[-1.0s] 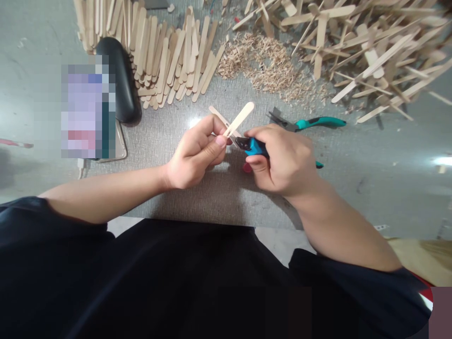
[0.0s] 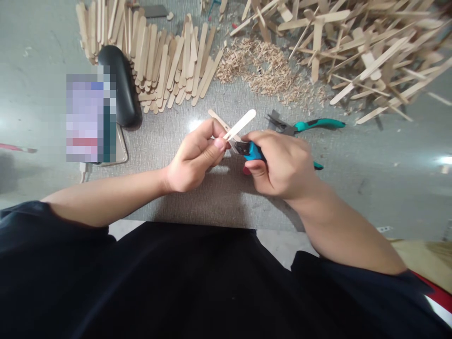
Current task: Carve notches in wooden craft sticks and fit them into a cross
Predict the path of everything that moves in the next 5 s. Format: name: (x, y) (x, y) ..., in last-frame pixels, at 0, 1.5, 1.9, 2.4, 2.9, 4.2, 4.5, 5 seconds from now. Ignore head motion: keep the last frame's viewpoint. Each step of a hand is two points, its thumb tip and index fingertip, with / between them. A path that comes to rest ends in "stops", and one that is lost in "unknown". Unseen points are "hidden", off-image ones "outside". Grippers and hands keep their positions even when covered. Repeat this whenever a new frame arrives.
left hand: (232, 143)/(216, 149) (235, 141)/(215, 153) (229, 139)/(217, 151) (235, 144)/(219, 155) (236, 149)/(219, 157) (228, 132)/(222, 147) stops
right hand: (242, 166)/(237, 140) (247, 173)/(236, 154) (247, 164)/(237, 145) (249, 163)/(240, 149) (248, 165)/(239, 153) (243, 162)/(239, 142) stops

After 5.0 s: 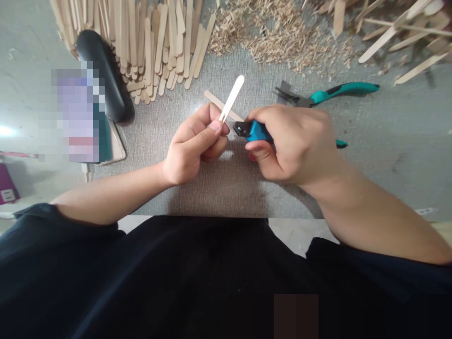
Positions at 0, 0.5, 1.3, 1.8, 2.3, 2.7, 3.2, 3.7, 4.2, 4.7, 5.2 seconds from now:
left hand: (221, 114)/(220, 133) (227, 116)/(218, 138) (239, 118)/(214, 138) (233, 109)/(208, 130) (231, 121)/(219, 124) (232, 118)/(220, 117) (233, 113)/(219, 115) (232, 134)/(205, 129) (240, 140)/(210, 135) (238, 125)/(214, 124) (233, 117)/(214, 122)
right hand: (243, 148)/(240, 125) (247, 147)/(237, 125) (241, 153)/(239, 122) (238, 140)/(251, 108) (237, 142)/(236, 100) (241, 141)/(240, 93) (243, 142)/(239, 96) (243, 143)/(228, 109) (238, 148)/(231, 117) (241, 140)/(237, 103) (245, 141)/(238, 104)

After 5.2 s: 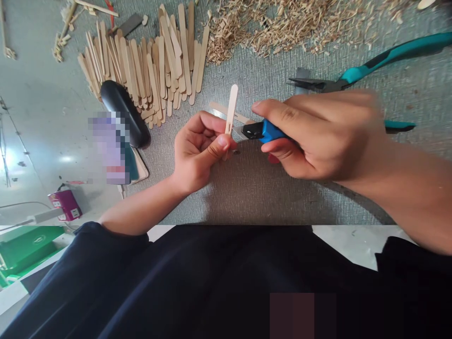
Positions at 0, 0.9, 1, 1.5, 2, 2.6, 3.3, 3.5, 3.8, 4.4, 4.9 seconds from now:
slotted wooden craft stick: (229, 127) (232, 136) (232, 137) (233, 130) (232, 129) (232, 127) (232, 124) (232, 124) (231, 126) (233, 126) (232, 133)
blue and black utility knife: (272, 132) (270, 141) (269, 142) (273, 137) (275, 135) (279, 131) (277, 130) (275, 132) (274, 130) (278, 130) (274, 137)
left hand: (237, 131)/(222, 134) (244, 154)/(222, 145) (244, 156)/(222, 147) (244, 139)/(225, 138) (239, 136)/(226, 136) (239, 130)/(229, 133) (235, 133)/(231, 131) (237, 131)/(231, 130) (247, 133)/(230, 137) (239, 132)/(233, 134) (242, 137)/(232, 141)
right hand: (258, 150)/(246, 109) (258, 155)/(240, 122) (258, 155)/(241, 123) (261, 153)/(246, 120) (260, 152)/(245, 116) (262, 147)/(251, 117) (261, 148)/(252, 116) (253, 153)/(249, 117) (248, 152)/(256, 116) (262, 145)/(253, 117) (261, 154)/(250, 125)

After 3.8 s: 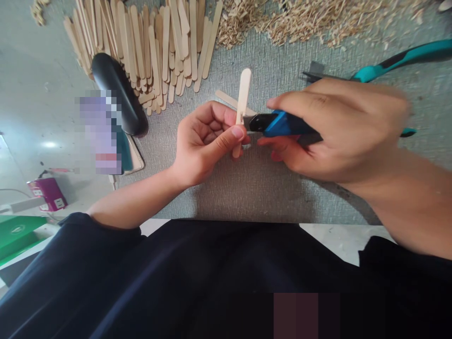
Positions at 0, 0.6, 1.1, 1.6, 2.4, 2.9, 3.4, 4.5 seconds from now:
slotted wooden craft stick: (240, 116) (242, 116) (240, 125) (240, 129) (258, 129) (254, 136) (248, 119) (259, 133)
blue and black utility knife: (284, 124) (287, 124) (283, 132) (282, 137) (321, 144) (286, 160) (298, 135) (297, 137)
left hand: (262, 123)/(236, 130) (250, 122)/(239, 126) (255, 128)/(238, 134) (261, 133)/(234, 140) (278, 132)/(249, 142) (276, 150)/(258, 143) (261, 128)/(239, 138) (262, 142)/(245, 154)
right hand: (253, 146)/(265, 108) (270, 140)/(261, 110) (268, 149)/(257, 118) (266, 154)/(253, 118) (273, 148)/(275, 109) (265, 148)/(265, 153) (263, 165)/(277, 133) (265, 166)/(278, 136)

